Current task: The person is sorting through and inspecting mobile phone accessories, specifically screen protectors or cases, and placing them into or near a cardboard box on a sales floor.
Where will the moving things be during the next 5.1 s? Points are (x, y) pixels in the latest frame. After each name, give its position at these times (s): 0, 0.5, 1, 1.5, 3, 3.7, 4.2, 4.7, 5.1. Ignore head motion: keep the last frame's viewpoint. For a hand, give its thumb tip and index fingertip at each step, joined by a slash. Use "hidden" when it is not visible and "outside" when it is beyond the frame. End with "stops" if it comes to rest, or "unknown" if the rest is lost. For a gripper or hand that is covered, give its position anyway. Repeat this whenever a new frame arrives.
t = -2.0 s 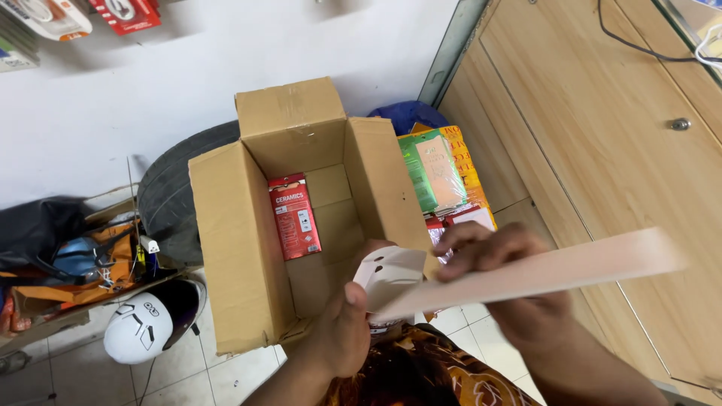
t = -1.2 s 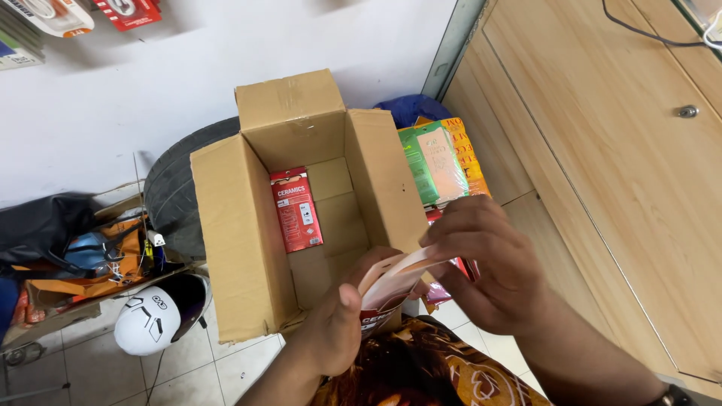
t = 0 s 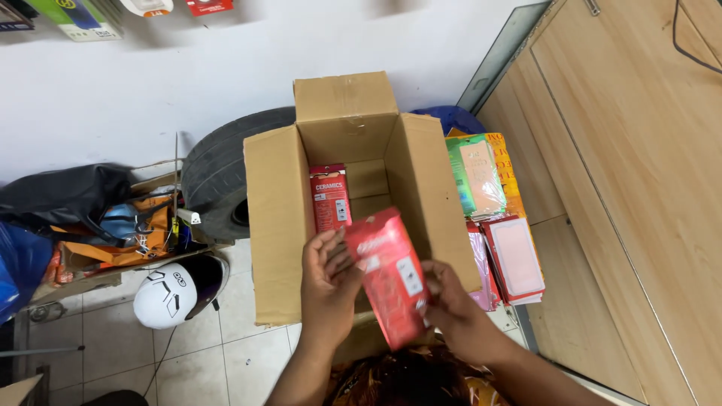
red Ceramics package: (389, 279) (334, 205) (331, 198) stops
red Ceramics package: (511, 256) (511, 256) (511, 256) (511, 256) (514, 238) (427, 283) (413, 302) (427, 319) (429, 318)
pale pink screen protector: (517, 259) (517, 259) (517, 259) (517, 259) (519, 243) (440, 292) (468, 292) (534, 288) (493, 266)
left hand: (361, 264)/(339, 236) (369, 292)/(355, 271) (368, 290)/(354, 274) (371, 288)/(357, 273) (401, 283)/(384, 256) (374, 254)/(398, 241) (353, 275)/(429, 244) (390, 311)/(460, 279) (411, 292)/(463, 280)
right hand: (421, 314)/(412, 274) (349, 225)/(366, 204) (325, 235)/(352, 209) (361, 219)/(368, 186) (506, 277)/(548, 247) (446, 343)/(468, 272) (493, 296)/(493, 288) (506, 295)/(503, 285) (495, 294)/(501, 249)

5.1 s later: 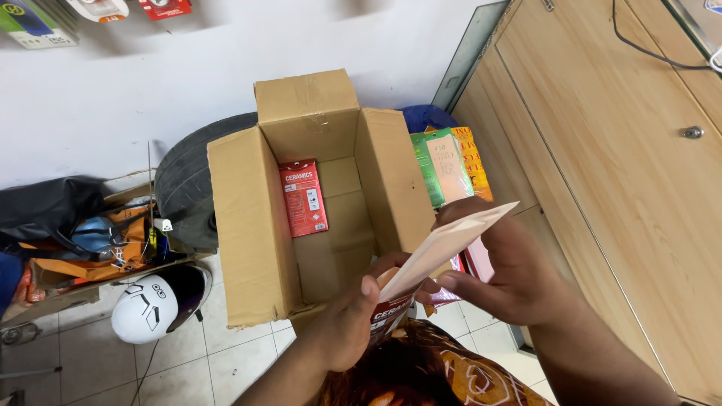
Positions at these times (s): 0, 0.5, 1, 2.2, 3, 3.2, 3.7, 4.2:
red Ceramics package: (389, 304) (391, 304) (392, 293) (362, 299) (311, 200) (316, 201) (306, 196) (305, 197)
pale pink screen protector: (442, 248) (403, 273) (405, 265) hidden hidden hidden hidden hidden
left hand: (364, 279)/(422, 266) (355, 264)/(424, 264) (354, 281)/(412, 251) (334, 276)/(367, 243) (333, 292)/(322, 277) (332, 292)/(322, 278) (338, 291)/(328, 278) (365, 288)/(352, 272)
right hand: (445, 275)/(446, 231) (422, 289)/(426, 265) (408, 316)/(418, 269) (383, 318)/(396, 257) (320, 228)/(341, 183) (328, 237)/(324, 206) (323, 227)/(316, 188) (447, 232)/(461, 225)

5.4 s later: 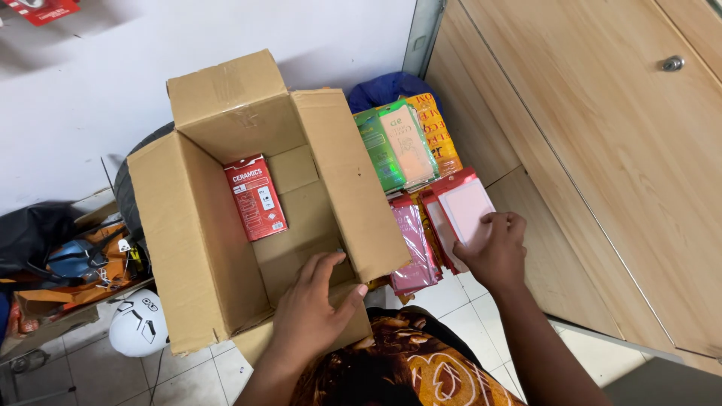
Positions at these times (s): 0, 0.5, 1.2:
red Ceramics package: (465, 209) (377, 271) (333, 301)
pale pink screen protector: (470, 214) (386, 275) (526, 315)
left hand: (361, 290)/(338, 254) (338, 267)/(330, 239) (263, 372)/(343, 242)
right hand: (457, 246)/(484, 220) (396, 328)/(403, 267) (570, 271)/(535, 271)

